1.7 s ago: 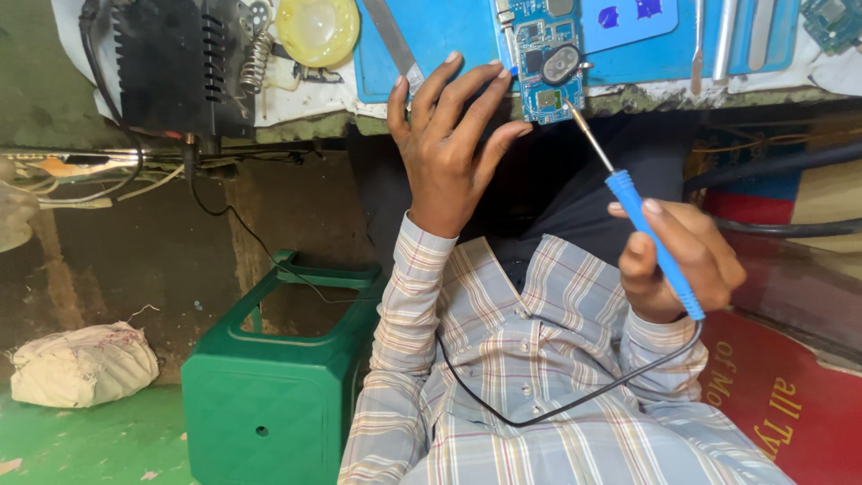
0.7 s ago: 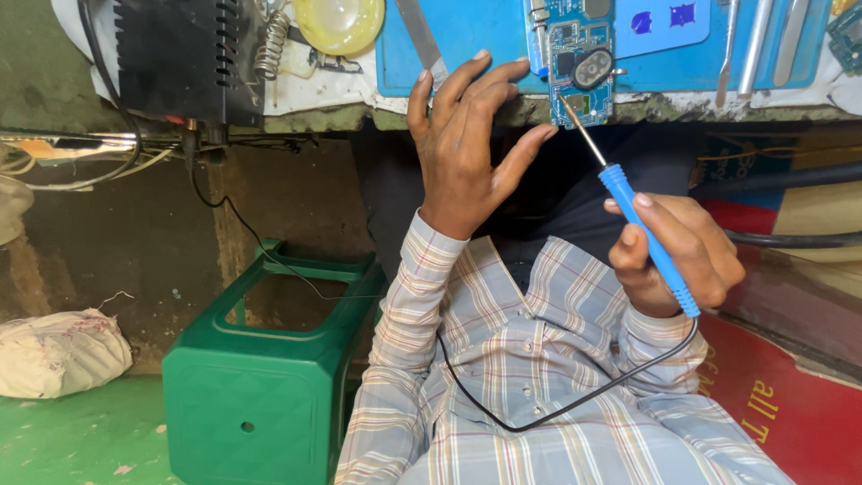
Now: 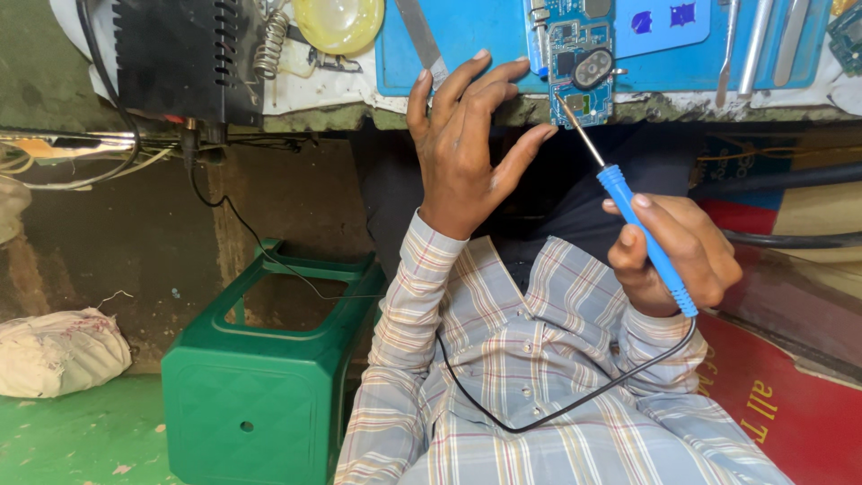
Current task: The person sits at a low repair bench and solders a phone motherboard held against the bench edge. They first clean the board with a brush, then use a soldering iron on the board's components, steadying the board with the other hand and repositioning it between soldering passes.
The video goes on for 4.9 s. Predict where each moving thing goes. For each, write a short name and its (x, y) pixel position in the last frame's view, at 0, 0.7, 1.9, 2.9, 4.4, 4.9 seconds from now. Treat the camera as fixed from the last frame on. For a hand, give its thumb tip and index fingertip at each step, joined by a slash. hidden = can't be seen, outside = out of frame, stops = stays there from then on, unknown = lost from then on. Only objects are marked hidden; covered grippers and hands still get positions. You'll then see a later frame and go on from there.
blue-handled soldering iron: (626, 205) (648, 202) (632, 200) (637, 195) stops
right hand: (629, 214)/(642, 192) (652, 221)/(669, 191) (631, 204)/(646, 184) (633, 201)/(649, 184) (633, 202)/(647, 183) (639, 203)/(654, 180)

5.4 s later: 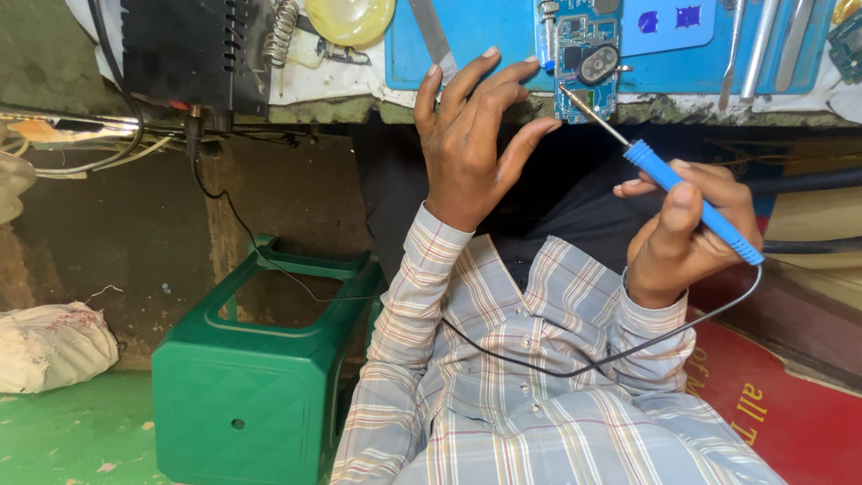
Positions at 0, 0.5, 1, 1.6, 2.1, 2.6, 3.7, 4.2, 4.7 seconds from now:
blue-handled soldering iron: (660, 172) (688, 162) (681, 163) (681, 162) (671, 171) (676, 173) (670, 169) (671, 172) (679, 172)
right hand: (691, 188)/(681, 175) (729, 176)/(707, 164) (714, 173)/(698, 164) (717, 172)/(698, 166) (700, 182)/(692, 164) (709, 187)/(696, 172) stops

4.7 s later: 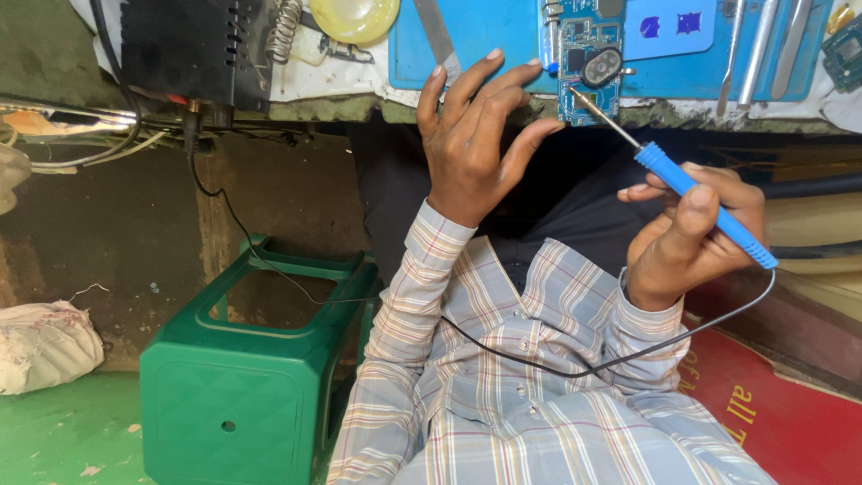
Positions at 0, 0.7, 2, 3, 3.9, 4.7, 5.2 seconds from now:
blue-handled soldering iron: (675, 176) (666, 175) (631, 194) (617, 191) (633, 194) (614, 193) (618, 193)
small black oval phone speaker: (602, 67) (602, 67) hidden (574, 43) stops
left hand: (555, 118)/(520, 105) (553, 116)/(521, 101) (585, 58)/(604, 26) (577, 37)/(592, 19) (576, 45)/(583, 31) stops
right hand: (706, 192)/(695, 177) (698, 188)/(685, 176) (632, 191)/(643, 175) (618, 196)/(629, 178) (640, 198)/(646, 181) (617, 202)/(628, 184) (628, 201)/(637, 183)

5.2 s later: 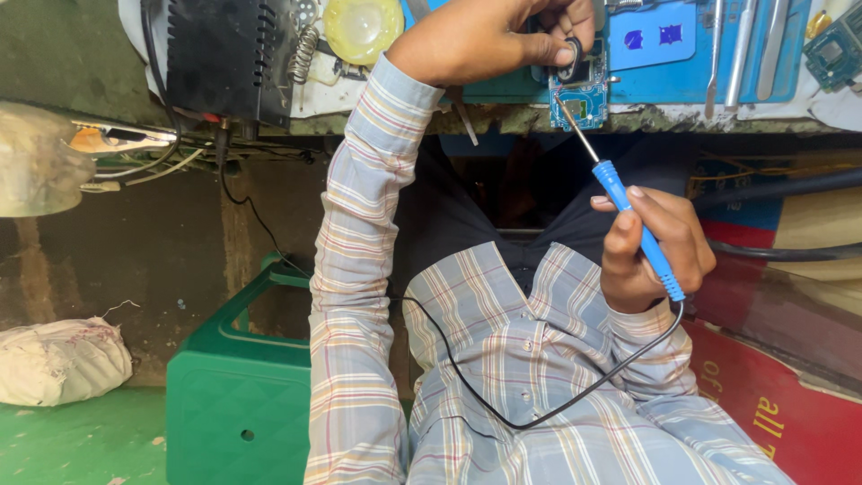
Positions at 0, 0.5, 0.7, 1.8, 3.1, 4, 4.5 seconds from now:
blue-handled soldering iron: (618, 197) (604, 200) (617, 199) (624, 201) (626, 194) (642, 183) (651, 185)
left hand: (569, 60)/(577, 44) (569, 59)/(576, 45) (572, 59)/(580, 45) (560, 55)/(564, 31) (567, 50)/(567, 28) (566, 50)/(565, 31) (568, 47)/(567, 25)
right hand: (628, 204)/(636, 186) (607, 211)/(615, 196) (616, 211)/(628, 194) (629, 204)/(639, 189) (633, 204)/(641, 188) (662, 192)/(659, 180) (676, 198)/(672, 179)

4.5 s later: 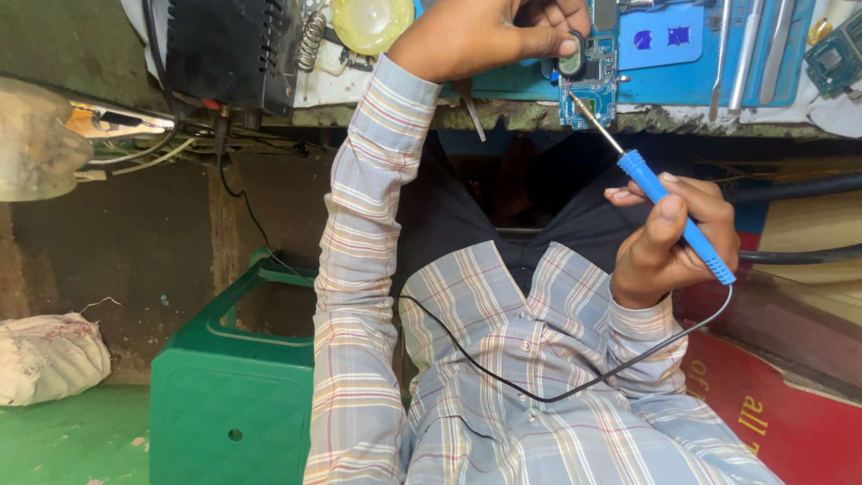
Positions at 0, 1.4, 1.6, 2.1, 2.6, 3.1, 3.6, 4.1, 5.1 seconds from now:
blue-handled soldering iron: (651, 186) (645, 188) (645, 188) (639, 187) (631, 187) (639, 189) (639, 188) (633, 187) (627, 189)
right hand: (676, 199)/(671, 181) (661, 196)/(664, 178) (660, 199)/(666, 181) (655, 198)/(656, 182) (646, 201)/(649, 183) (658, 204)/(659, 186) (658, 202)/(661, 185) (647, 202)/(654, 184) (641, 205)/(647, 184)

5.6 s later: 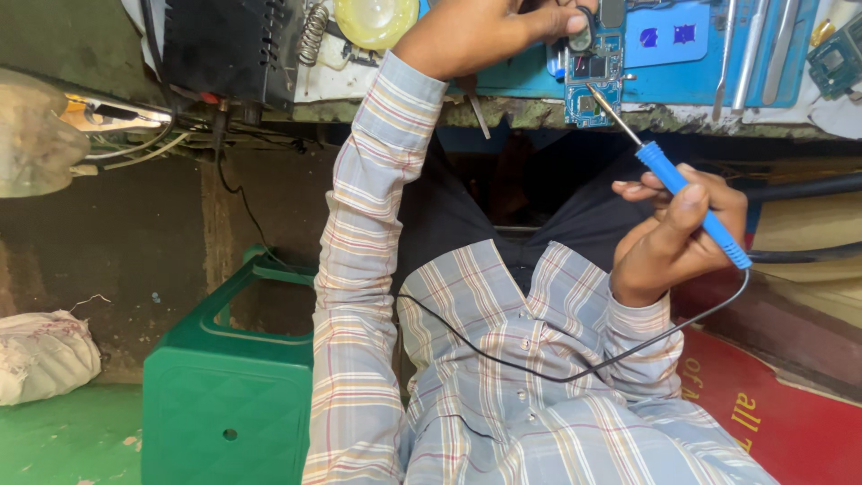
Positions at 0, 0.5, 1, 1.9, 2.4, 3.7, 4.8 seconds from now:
blue-handled soldering iron: (668, 175) (692, 191) (715, 197) (657, 178) (671, 155) (620, 191) (659, 164)
small black oval phone speaker: (580, 30) (583, 22) outside stops
left hand: (574, 23)/(572, 11) (564, 14)/(563, 4) outside (544, 136)/(549, 114) (553, 130)/(559, 119) stops
right hand: (697, 190)/(687, 175) (736, 221)/(713, 200) (761, 227)/(731, 207) (661, 177)/(660, 164) (687, 154)/(676, 151) (620, 188)/(630, 174) (681, 167)/(675, 157)

